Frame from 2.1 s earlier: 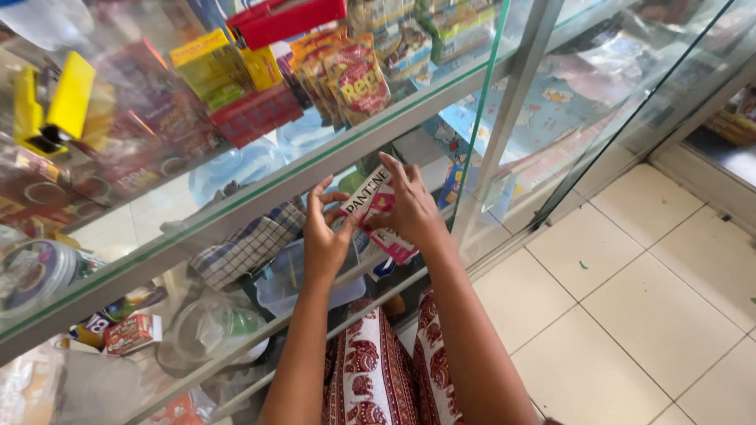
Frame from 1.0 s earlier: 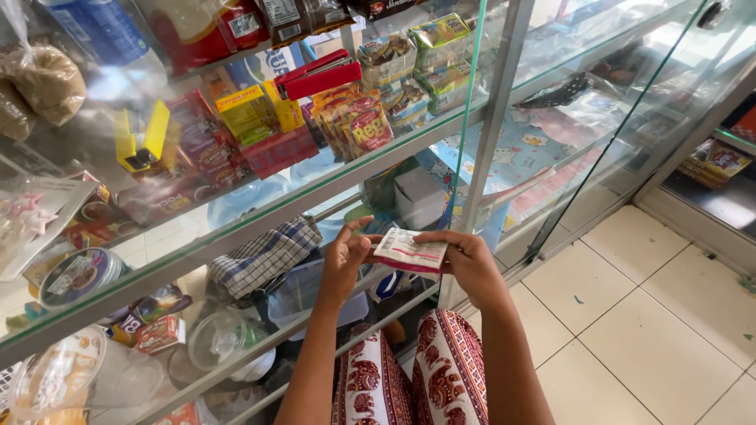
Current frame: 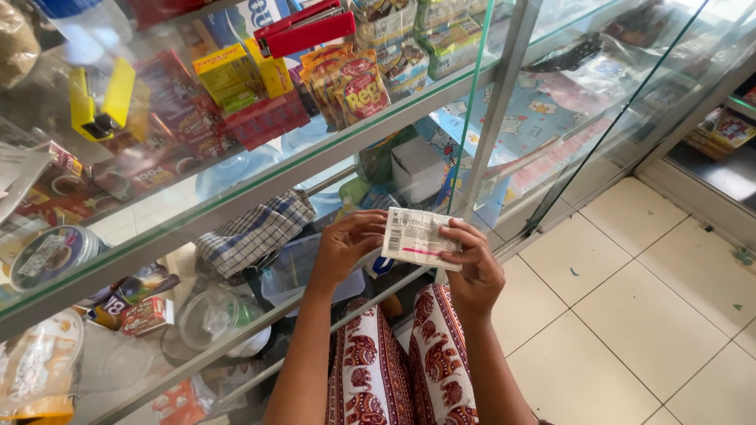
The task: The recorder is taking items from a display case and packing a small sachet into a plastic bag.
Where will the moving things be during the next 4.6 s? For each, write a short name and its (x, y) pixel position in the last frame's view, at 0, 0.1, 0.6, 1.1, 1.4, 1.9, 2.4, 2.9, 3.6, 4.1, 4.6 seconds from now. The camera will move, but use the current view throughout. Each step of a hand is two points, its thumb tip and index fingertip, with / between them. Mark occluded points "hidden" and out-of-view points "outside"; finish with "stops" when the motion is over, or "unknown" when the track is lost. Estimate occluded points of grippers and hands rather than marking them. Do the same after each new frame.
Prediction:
pink Pantene shampoo sachets: (421, 238) (422, 241) (447, 285) (455, 276) (448, 258) (429, 257) (434, 250) (437, 250) (448, 256) (439, 249) (435, 242)
left hand: (382, 240)/(383, 217) (370, 238)/(381, 216) (414, 340)/(412, 267) (418, 314)/(418, 279) (406, 278)/(405, 266) (419, 262)/(397, 215) (419, 267)/(403, 220) (406, 260)/(404, 224) (375, 255)/(404, 228) (370, 249)/(396, 219) (363, 245)/(389, 210)
right hand: (434, 253)/(443, 258) (437, 253)/(448, 263) (474, 294)/(489, 303) (472, 288)/(498, 292) (502, 279)/(501, 264) (461, 320)/(485, 272) (471, 283)/(509, 249) (460, 286)/(501, 249) (494, 325)/(477, 319) (446, 323)/(459, 330) (452, 352)/(453, 346)

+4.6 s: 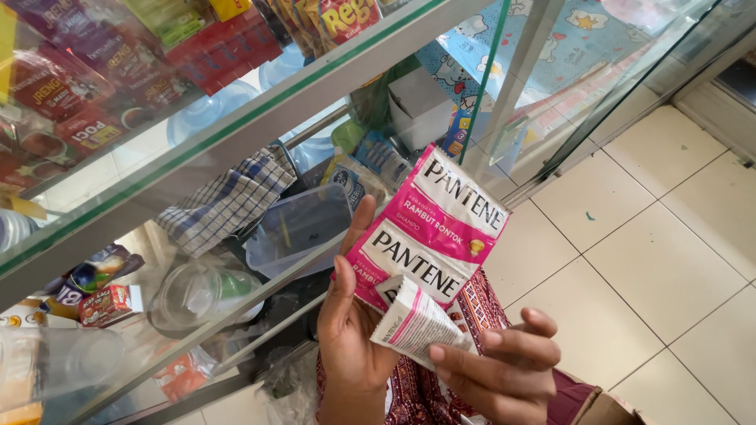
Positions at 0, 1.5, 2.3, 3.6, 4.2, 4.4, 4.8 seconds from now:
pink Pantene shampoo sachets: (425, 246) (431, 258) (225, 86) (238, 99) (263, 101) (273, 103) (262, 101)
checkered cloth: (226, 199) (226, 199) (226, 199) (276, 211) (370, 144) (371, 144) (399, 144)
left hand: (332, 256)/(369, 202) (431, 298)/(399, 230) (204, 103)/(200, 94) (215, 110)/(226, 99) (245, 105)/(239, 90) (258, 114)/(231, 87) (251, 138)/(233, 120)
right hand: (446, 387)/(448, 377) (487, 263)/(491, 278) (447, 259)/(440, 249) (261, 264)/(253, 229) (355, 178)/(362, 142) (359, 178)/(364, 145) (358, 155)/(378, 115)

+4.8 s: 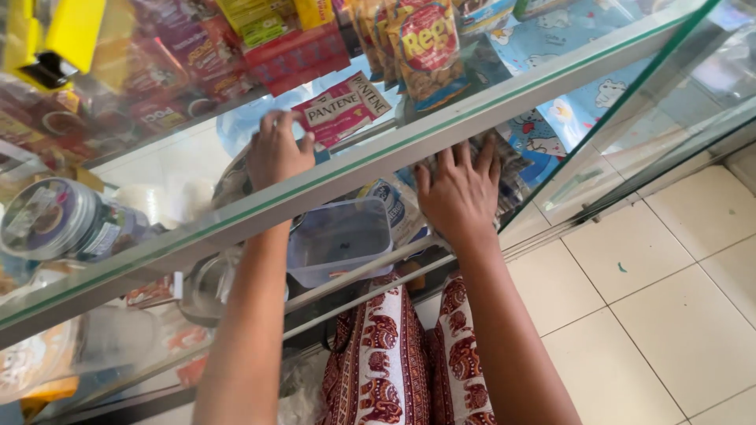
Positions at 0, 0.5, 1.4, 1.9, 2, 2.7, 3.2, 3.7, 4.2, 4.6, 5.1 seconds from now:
checkered cloth: (478, 175) (415, 207) (291, 265) (240, 250) (206, 280) (259, 230) (258, 238) (258, 236) (311, 222) (282, 268) (265, 267)
round jar with purple-labelled lid: (71, 223) (71, 223) (71, 223) (71, 223) (71, 223) (74, 215) (85, 212) (112, 174) (257, 193) (312, 228) (307, 230)
left hand: (310, 138)/(296, 118) (291, 226)/(276, 206) (320, 289)/(316, 269) (238, 360)/(226, 342) (179, 374)/(147, 365) (135, 223)/(95, 200) (143, 198)/(25, 164) (165, 191)/(35, 141) (299, 217)/(211, 176) (358, 259)/(226, 217) (352, 256)/(270, 199)
right hand: (417, 171)/(443, 134) (413, 222)/(406, 208) (321, 256)/(309, 237) (238, 238)/(229, 217) (244, 280)/(222, 258) (309, 233)/(279, 221) (302, 236)/(277, 221) (299, 234)/(274, 219) (335, 178)/(333, 161) (340, 202)/(326, 174) (300, 208)/(289, 191)

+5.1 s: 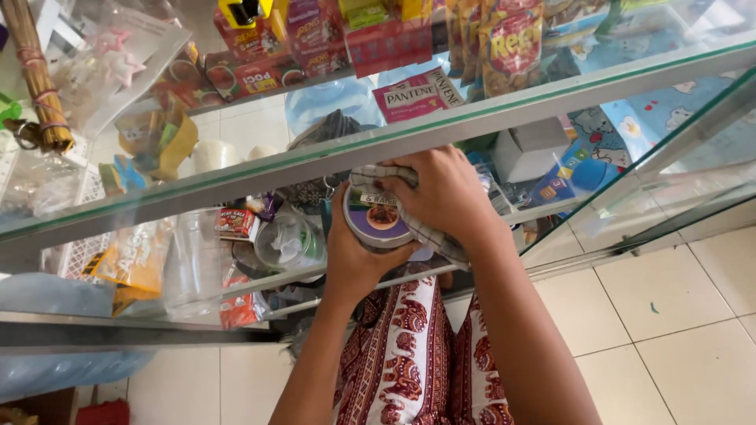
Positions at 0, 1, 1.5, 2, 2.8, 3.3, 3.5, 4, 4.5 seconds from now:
checkered cloth: (408, 207) (453, 283) (454, 285) (458, 300) (432, 194) (437, 193) (435, 194) (437, 191) (442, 191)
round jar with purple-labelled lid: (380, 213) (400, 252) (424, 247) (439, 241) (291, 122) (255, 106) (237, 108) (213, 118) (214, 122)
left hand: (420, 244)/(357, 177) (369, 279)/(385, 221) (426, 275)/(381, 211) (404, 291)/(366, 210) (330, 140)/(257, 107) (286, 124)/(222, 77) (269, 119)/(202, 77) (212, 134)/(236, 72) (220, 127)/(209, 91)
right hand: (385, 189)/(378, 172) (476, 258)/(454, 233) (454, 306)/(467, 254) (495, 273)/(451, 249) (426, 178)/(438, 144) (433, 179)/(439, 149) stops

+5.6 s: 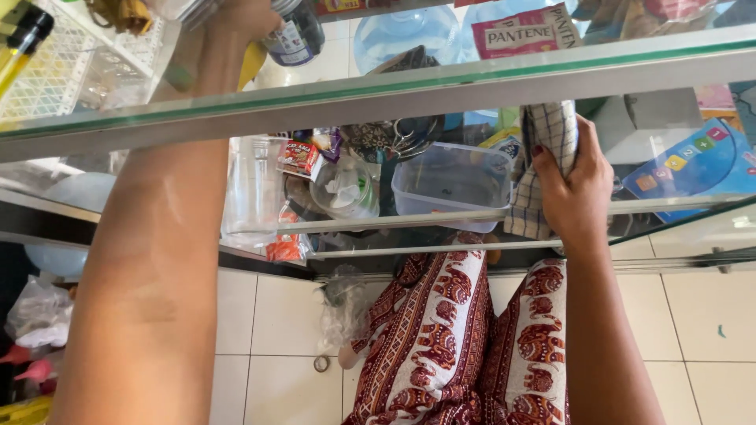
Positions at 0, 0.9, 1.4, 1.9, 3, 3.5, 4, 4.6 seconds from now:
checkered cloth: (543, 165) (543, 166) (571, 168) (600, 147) (595, 171) stops
clear plastic cup: (252, 189) (257, 212) (288, 187) (461, 198) (540, 89) stops
orange ABC Bali coffee pouch: (187, 200) (187, 200) (187, 200) (187, 200) (187, 200) (187, 200) (168, 222) (277, 228)
left hand: (280, 19)/(270, 9) (300, 168)/(264, 64) (307, 216)/(281, 202) (465, 236)/(438, 232) (300, 129)/(301, 115) (329, 143)/(313, 110) (252, 184)/(192, 164) (314, 272)/(304, 277)
right hand: (541, 153)/(560, 117) (539, 153)/(559, 116) (562, 149)/(591, 105) (568, 133)/(626, 105) (518, 152)/(624, 119) (502, 197)/(544, 177) (474, 221)/(489, 197) (380, 256)/(378, 229)

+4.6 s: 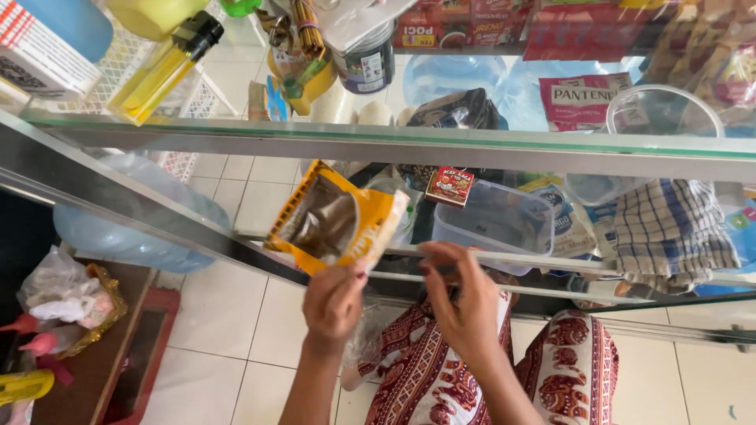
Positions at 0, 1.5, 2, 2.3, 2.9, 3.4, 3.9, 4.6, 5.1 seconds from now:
orange ABC Bali coffee pouch: (337, 222) (533, 333) (530, 339) (516, 358) (517, 370) (510, 355) (501, 385) (495, 360) (483, 347)
left hand: (360, 271)/(354, 274) (468, 305)/(484, 309) (474, 309)/(491, 305) (472, 313)/(491, 298) (481, 354)/(478, 338) (470, 324)/(499, 307) (465, 348)/(492, 296) (474, 331)/(464, 334) (474, 336)/(472, 323)
right hand: (432, 268)/(434, 242) (575, 297)/(558, 279) (583, 334)/(573, 300) (568, 345)/(556, 319) (603, 370)/(558, 344) (556, 341)/(550, 323) (547, 356)/(532, 329) (556, 404)/(524, 331) (518, 344)/(514, 329)

